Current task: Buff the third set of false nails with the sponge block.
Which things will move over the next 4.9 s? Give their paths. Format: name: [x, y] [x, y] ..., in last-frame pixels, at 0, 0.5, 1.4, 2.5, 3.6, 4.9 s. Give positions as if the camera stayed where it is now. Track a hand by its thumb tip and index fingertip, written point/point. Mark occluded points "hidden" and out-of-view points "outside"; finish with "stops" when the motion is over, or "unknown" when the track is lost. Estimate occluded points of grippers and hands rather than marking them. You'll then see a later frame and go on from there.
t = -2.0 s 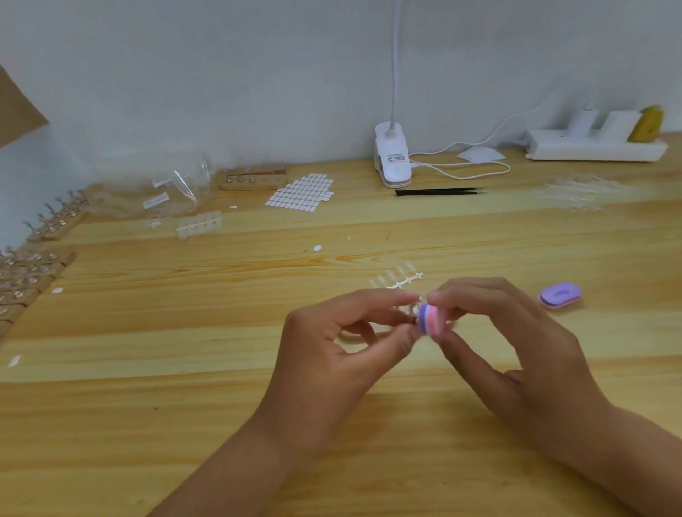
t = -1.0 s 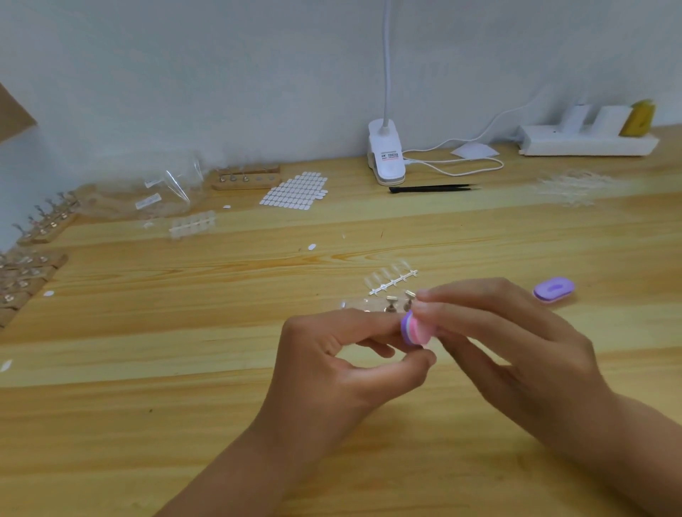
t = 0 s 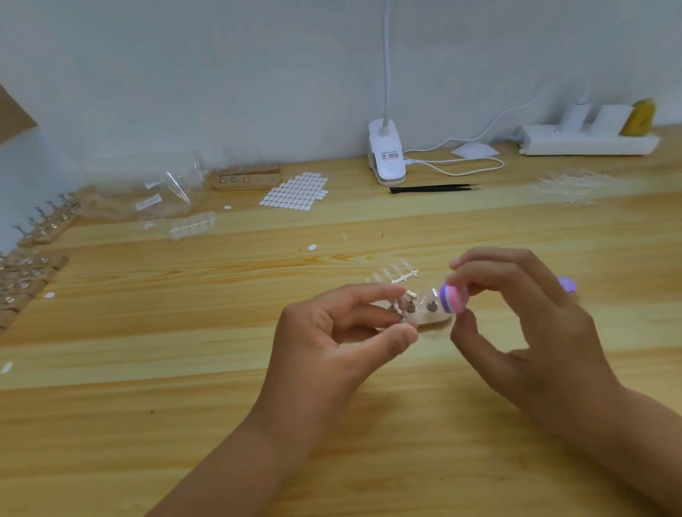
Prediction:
pink and purple sponge buffer block: [454, 298] [422, 310] [421, 313] [422, 309] [432, 305] [421, 318]
small metal stand with clear false nail: [403, 313] [412, 325] [411, 331] [413, 328] [411, 310] [404, 310]
left hand: [423, 334]/[409, 283] [428, 339]/[418, 294] [423, 341]/[425, 301] [421, 337]/[423, 292] [426, 335]/[420, 293] [407, 316]/[416, 319]
right hand: [466, 302]/[452, 289] [441, 307]/[423, 286] [436, 312]/[422, 287] [439, 305]/[420, 294] [450, 301]/[431, 288] [441, 312]/[425, 296]

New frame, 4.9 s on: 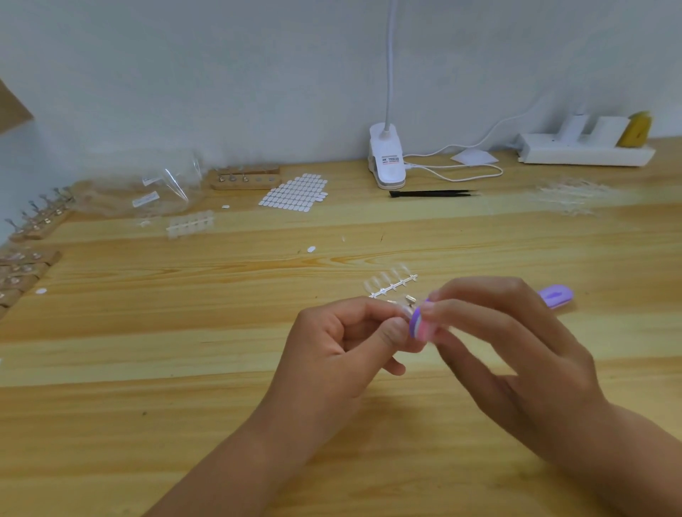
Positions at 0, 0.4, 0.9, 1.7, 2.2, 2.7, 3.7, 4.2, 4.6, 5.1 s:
pink and purple sponge buffer block: [422, 323] [426, 320] [426, 331] [419, 330] [428, 320] [433, 311] [432, 320] [429, 318] [405, 351] [426, 323]
left hand: [407, 321]/[416, 323] [402, 322]/[418, 322] [404, 322]/[422, 321] [419, 323]/[428, 327] [408, 326]/[428, 330] [411, 325]/[428, 331] [411, 318]/[425, 355] [401, 320]/[416, 356] [405, 324]/[416, 362] [404, 321]/[418, 362]
right hand: [441, 317]/[427, 301] [442, 314]/[434, 300] [438, 324]/[431, 305] [434, 323]/[427, 309] [437, 316]/[433, 302] [443, 314]/[438, 299] [446, 319]/[429, 314] [444, 314]/[428, 307] [431, 331]/[409, 323] [441, 318]/[430, 303]

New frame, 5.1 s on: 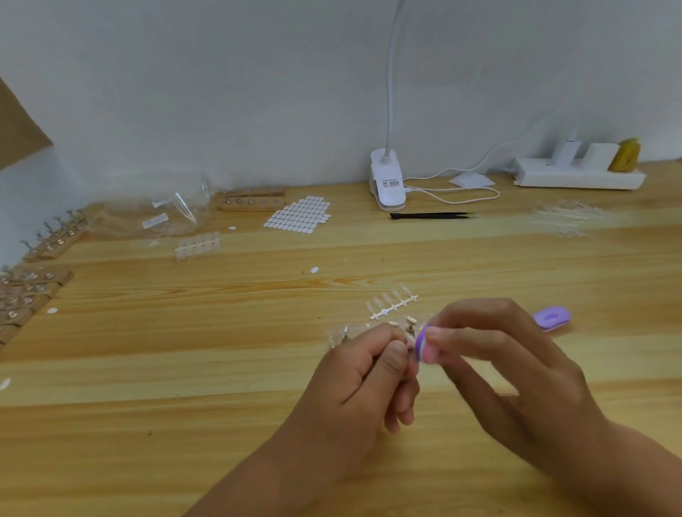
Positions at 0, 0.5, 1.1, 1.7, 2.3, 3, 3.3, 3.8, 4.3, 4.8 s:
pink and purple sponge buffer block: [426, 345] [428, 337] [416, 347] [409, 368] [410, 371] [432, 324] [419, 351] [423, 335] stops
left hand: [405, 344]/[418, 384] [402, 342]/[416, 382] [403, 342]/[416, 378] [404, 342]/[414, 382] [403, 342]/[413, 378] [399, 337]/[414, 374] [415, 349]/[425, 358] [406, 351]/[416, 361] [403, 354]/[412, 357] [420, 363]/[419, 326]
right hand: [440, 340]/[430, 326] [440, 339]/[425, 325] [430, 343]/[415, 333] [428, 353]/[412, 340] [431, 352]/[413, 340] [447, 325]/[433, 310] [446, 343]/[420, 324] [454, 332]/[420, 312] [457, 326]/[427, 306] [445, 340]/[424, 313]

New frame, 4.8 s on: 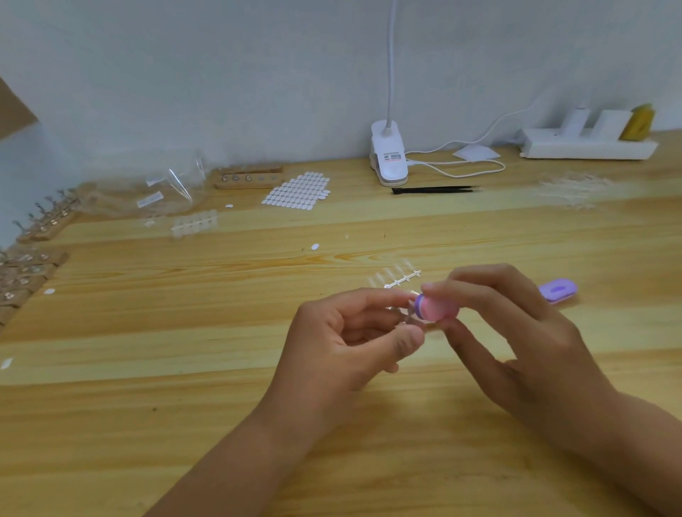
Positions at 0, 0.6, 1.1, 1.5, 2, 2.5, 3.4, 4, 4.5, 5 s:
pink and purple sponge buffer block: [434, 307] [434, 312] [419, 325] [428, 316] [422, 320] [428, 320] [432, 317] [438, 311] [431, 318] [431, 329]
small metal stand with clear false nail: [409, 316] [422, 334] [421, 345] [419, 336] [425, 340] [415, 332] [419, 337] [421, 333] [423, 341] [431, 347]
left hand: [425, 335]/[425, 297] [431, 349]/[435, 315] [429, 353]/[439, 312] [429, 349]/[436, 313] [434, 352]/[441, 310] [431, 355]/[419, 319] [426, 352]/[435, 320] [430, 354]/[434, 317] [429, 355]/[434, 323] [442, 350]/[444, 305]
right hand: [451, 312]/[429, 284] [453, 311]/[433, 285] [438, 320]/[419, 297] [444, 314]/[426, 291] [443, 317]/[423, 293] [455, 313]/[428, 288] [452, 315]/[428, 291] [454, 311]/[436, 285] [453, 310]/[429, 288] [452, 317]/[438, 291]

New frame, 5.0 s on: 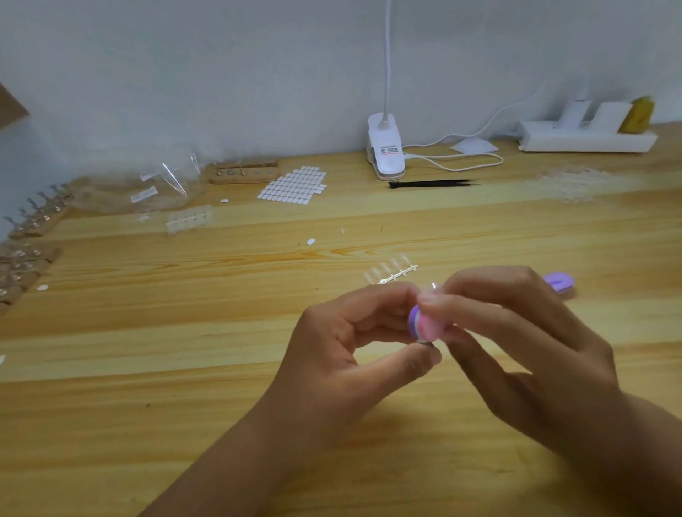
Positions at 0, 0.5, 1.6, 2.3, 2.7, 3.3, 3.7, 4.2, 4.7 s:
pink and purple sponge buffer block: [426, 324] [449, 271] [429, 310] [424, 318] [425, 305] [440, 290] [433, 301] [433, 304] [443, 293]
small metal stand with clear false nail: [425, 342] [417, 321] [408, 322] [408, 323] [412, 328] [415, 318] [414, 322] [418, 319] [408, 307]
left hand: [437, 345]/[439, 299] [428, 343]/[422, 307] [416, 336]/[414, 296] [413, 333]/[416, 296] [420, 338]/[420, 301] [431, 342]/[423, 299] [427, 341]/[424, 298] [432, 341]/[429, 292] [394, 307]/[416, 294]
right hand: [447, 311]/[433, 285] [453, 284]/[445, 250] [432, 327]/[441, 295] [428, 332]/[427, 313] [431, 310]/[425, 294] [438, 305]/[453, 275] [431, 322]/[444, 280] [424, 322]/[445, 287] [439, 307]/[453, 277]

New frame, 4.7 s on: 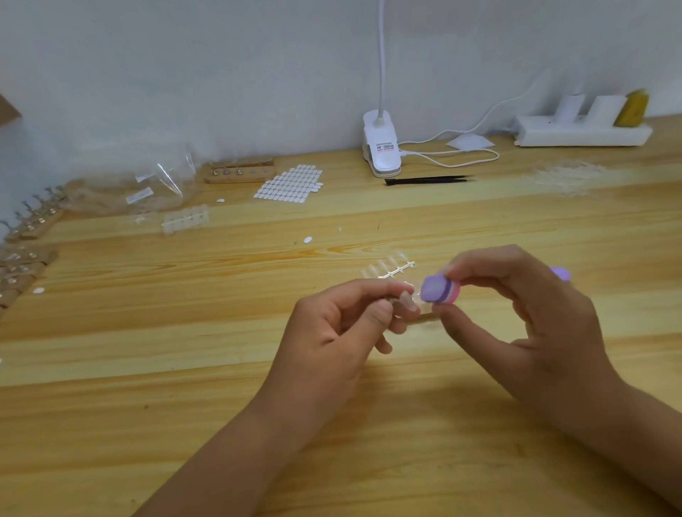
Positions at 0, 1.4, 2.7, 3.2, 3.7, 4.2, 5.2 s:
pink and purple sponge buffer block: [439, 289] [435, 315] [431, 306] [432, 299] [432, 315] [433, 300] [420, 300]
left hand: [391, 304]/[412, 290] [405, 307]/[415, 325] [408, 310]/[420, 331] [405, 307]/[419, 335] [408, 311]/[414, 349] [401, 308]/[411, 346] [407, 319]/[413, 340]
right hand: [436, 303]/[449, 272] [434, 308]/[438, 293] [442, 303]/[433, 283] [451, 295]/[436, 271] [445, 307]/[425, 285] [455, 294]/[426, 275] [447, 298]/[415, 274]

